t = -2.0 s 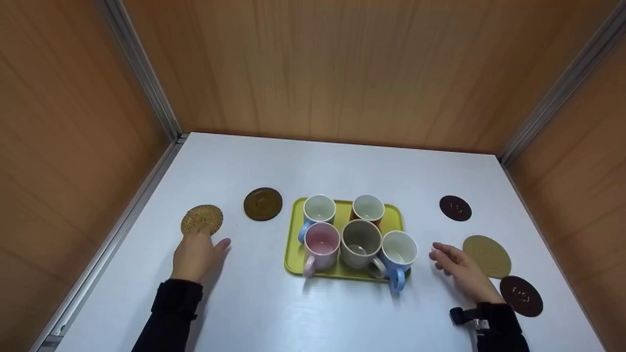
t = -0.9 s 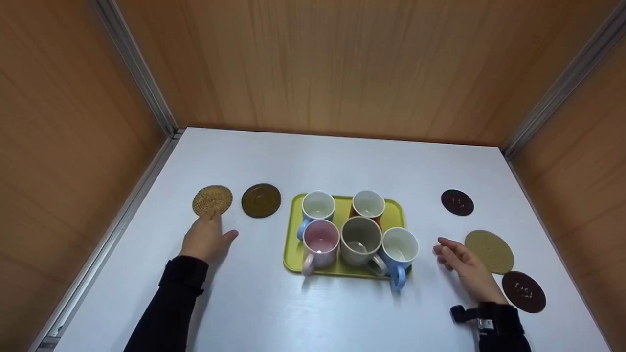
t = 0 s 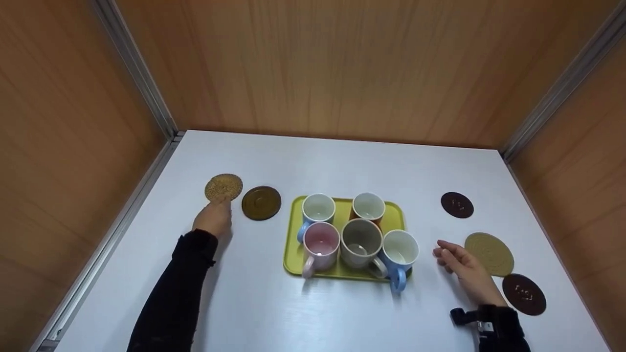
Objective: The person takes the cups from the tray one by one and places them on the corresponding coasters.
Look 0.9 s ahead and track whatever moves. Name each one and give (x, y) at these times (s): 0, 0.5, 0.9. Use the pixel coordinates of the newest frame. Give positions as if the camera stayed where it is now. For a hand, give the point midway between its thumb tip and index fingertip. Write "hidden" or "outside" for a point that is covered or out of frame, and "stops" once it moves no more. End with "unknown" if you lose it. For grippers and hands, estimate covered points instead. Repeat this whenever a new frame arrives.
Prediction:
light brown patterned coaster: (223, 188) (232, 176) (240, 172)
left hand: (223, 207) (231, 198) (249, 184)

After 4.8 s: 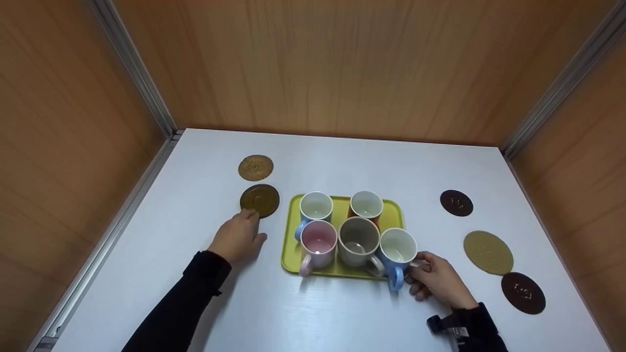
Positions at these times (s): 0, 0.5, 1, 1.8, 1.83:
dark olive-brown coaster: (259, 200) (263, 200) (275, 192) (300, 176) (300, 176)
left hand: (256, 225) (260, 226) (273, 215) (292, 191) (292, 191)

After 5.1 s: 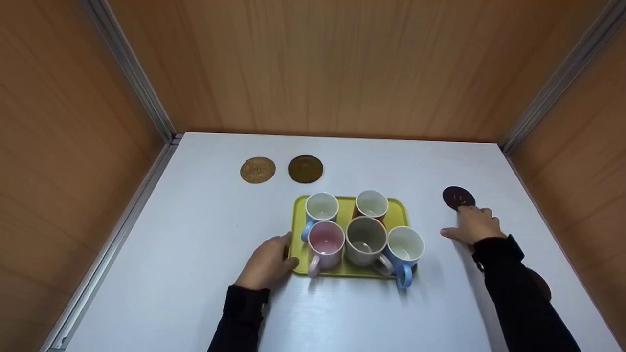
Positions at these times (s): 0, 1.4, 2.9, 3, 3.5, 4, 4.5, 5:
small dark maroon coaster: (459, 198) (415, 189) (397, 187) (396, 186) (387, 182) (375, 176) (363, 175) (360, 175)
right hand: (447, 222) (406, 208) (389, 207) (388, 206) (386, 199) (378, 190) (372, 183) (418, 197)

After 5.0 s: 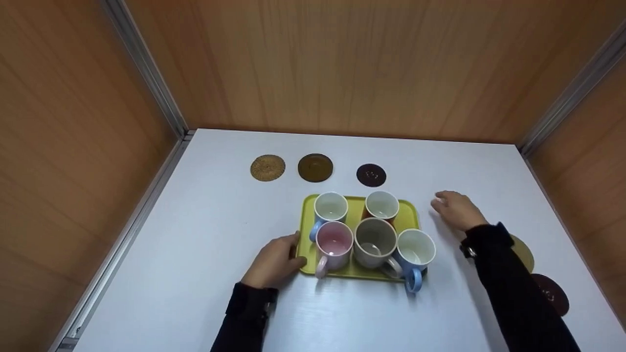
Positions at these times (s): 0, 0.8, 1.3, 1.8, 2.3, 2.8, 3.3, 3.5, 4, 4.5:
large khaki coaster: (511, 254) (506, 254) (497, 225) (469, 205) (451, 193) (439, 188) stops
right hand: (430, 199) (483, 246) (481, 235) (451, 219) (440, 208) (428, 203) (424, 202) stops

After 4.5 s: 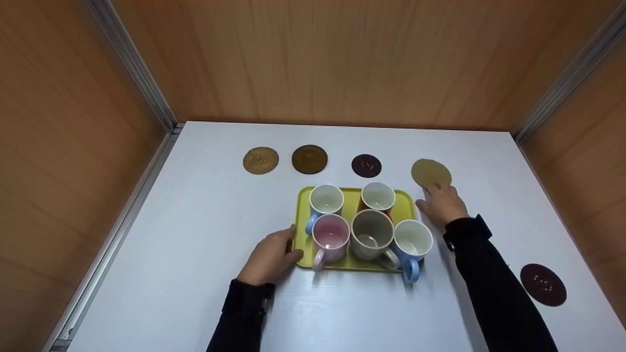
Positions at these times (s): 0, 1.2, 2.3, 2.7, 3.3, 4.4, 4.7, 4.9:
small dark maroon coaster: (543, 285) (543, 285) hidden hidden (539, 274) (485, 192) (476, 182) (475, 180)
right hand: (418, 193) (446, 211) (502, 249) (504, 261) (500, 284) (460, 204) (454, 199) (454, 197)

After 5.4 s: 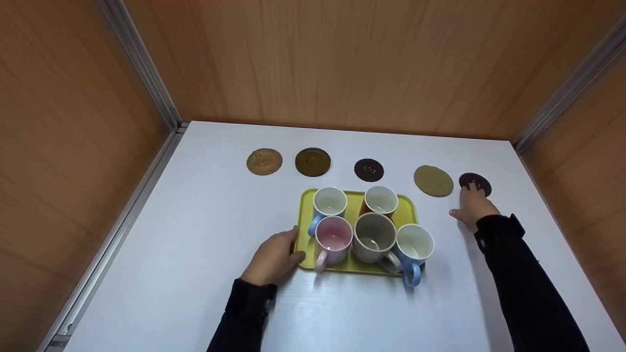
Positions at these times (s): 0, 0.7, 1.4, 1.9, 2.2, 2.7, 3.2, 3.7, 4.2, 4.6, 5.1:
right hand: (454, 200) (450, 206) (432, 249) (419, 254) (417, 250) (415, 242) stops

